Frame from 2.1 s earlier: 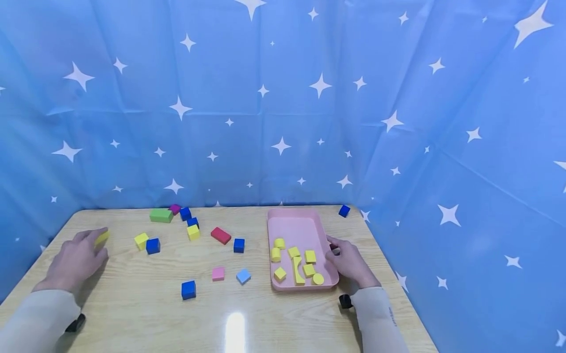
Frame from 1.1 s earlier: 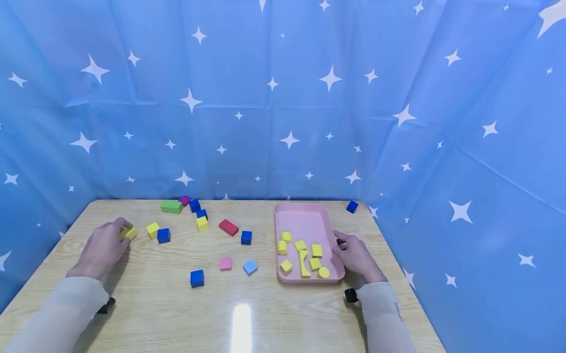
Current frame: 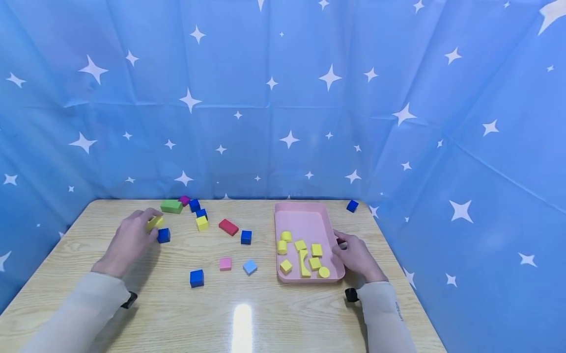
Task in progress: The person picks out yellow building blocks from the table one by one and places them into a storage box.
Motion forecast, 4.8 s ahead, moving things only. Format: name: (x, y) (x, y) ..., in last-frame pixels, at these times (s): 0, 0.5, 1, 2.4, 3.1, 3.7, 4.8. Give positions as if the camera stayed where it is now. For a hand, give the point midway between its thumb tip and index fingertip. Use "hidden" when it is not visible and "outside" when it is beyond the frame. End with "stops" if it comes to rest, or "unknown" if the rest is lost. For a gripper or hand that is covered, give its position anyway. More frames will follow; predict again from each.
yellow rectangular block: (155, 223) (176, 219) (205, 215) (281, 216) (291, 220) (285, 227) (285, 227)
left hand: (165, 223) (187, 219) (216, 216) (291, 218) (300, 221) (289, 220) (244, 215)

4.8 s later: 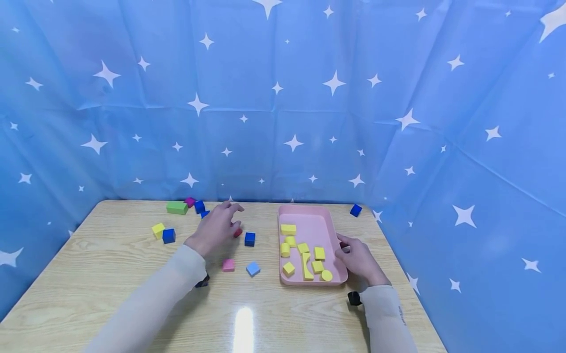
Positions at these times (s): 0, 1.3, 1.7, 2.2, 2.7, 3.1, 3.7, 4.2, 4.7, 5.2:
yellow cube block: (158, 230) (158, 230) (158, 230) (159, 231) (157, 230) (157, 228) (168, 225) (180, 225) (194, 227) (209, 228)
left hand: (248, 217) (185, 224) (170, 230) (171, 233) (166, 234) (167, 228) (179, 227) (192, 226) (204, 228) (220, 230)

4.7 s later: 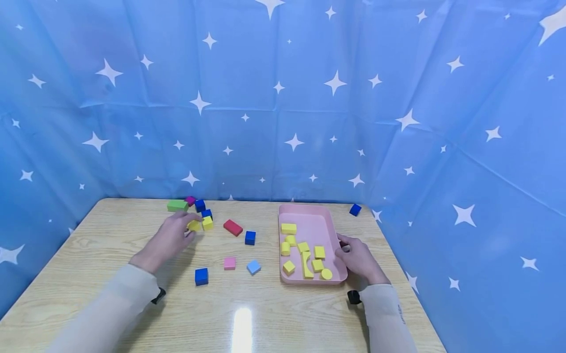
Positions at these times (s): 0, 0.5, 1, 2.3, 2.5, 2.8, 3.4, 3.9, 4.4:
yellow cube block: (195, 226) (210, 227) (231, 229) (286, 245) (293, 248) (298, 253) (298, 256) stops
left hand: (205, 227) (220, 228) (241, 231) (298, 249) (305, 253) (310, 256) (309, 257) (299, 249) (281, 238)

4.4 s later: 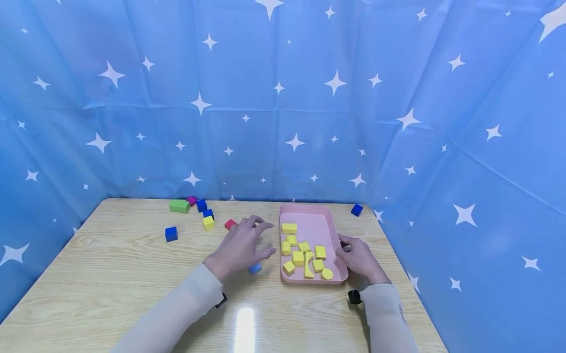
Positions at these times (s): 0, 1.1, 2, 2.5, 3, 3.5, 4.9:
yellow cube block: (209, 223) hidden (214, 228) (216, 226) (223, 222) (238, 219) (287, 223)
left hand: (281, 238) (230, 227) (223, 230) (225, 228) (232, 224) (247, 220) (297, 226)

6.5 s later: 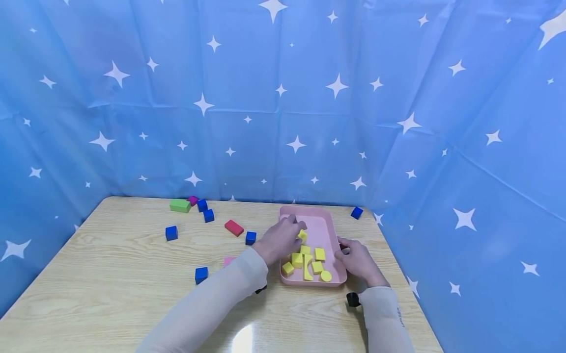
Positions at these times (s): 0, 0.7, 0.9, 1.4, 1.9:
left hand: (311, 237) (285, 235) (274, 237) (240, 239) (213, 243)

